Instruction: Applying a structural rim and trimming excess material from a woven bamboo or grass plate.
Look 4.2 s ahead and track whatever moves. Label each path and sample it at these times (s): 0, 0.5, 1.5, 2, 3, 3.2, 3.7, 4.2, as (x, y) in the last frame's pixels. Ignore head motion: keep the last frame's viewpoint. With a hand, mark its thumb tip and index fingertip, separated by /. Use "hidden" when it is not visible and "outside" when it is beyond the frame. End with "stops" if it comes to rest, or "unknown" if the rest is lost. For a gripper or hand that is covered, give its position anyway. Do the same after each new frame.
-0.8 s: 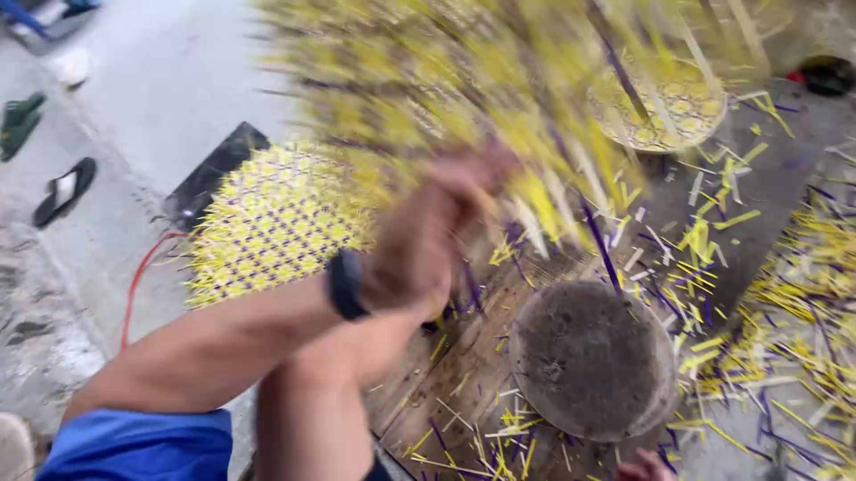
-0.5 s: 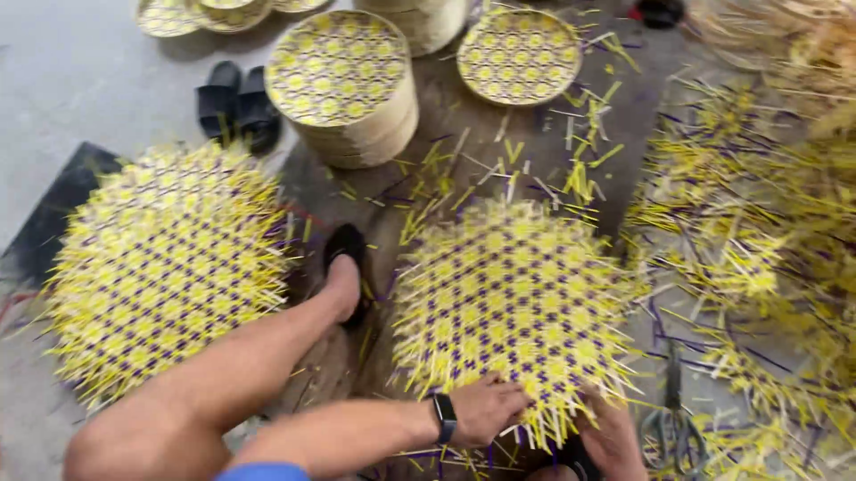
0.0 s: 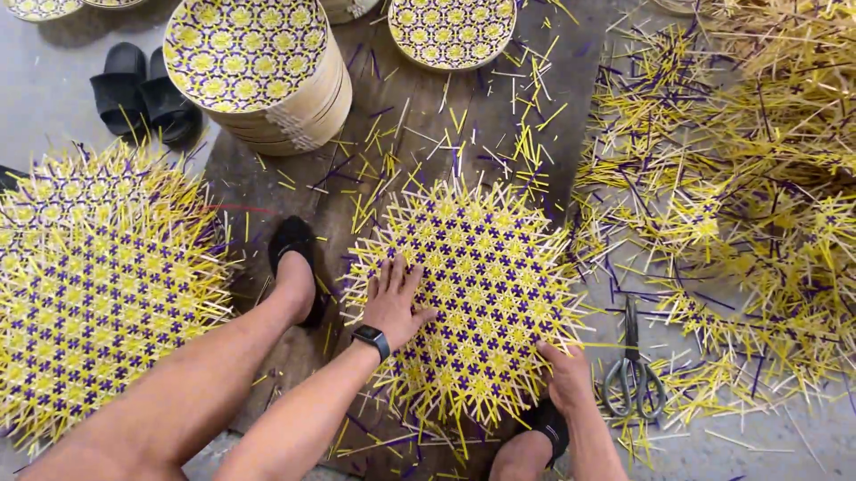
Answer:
yellow and purple woven bamboo mat: (468, 299) (470, 295) (487, 260) stops
left hand: (435, 314)/(415, 266) (445, 319)/(419, 272) (426, 345)/(463, 284) (418, 341)/(449, 281) (443, 347)/(479, 283) (452, 347)/(490, 281) (461, 349)/(497, 281) (461, 352)/(500, 284)
right hand: (540, 345)/(540, 335) (544, 317)/(548, 306) outside outside outside outside outside outside

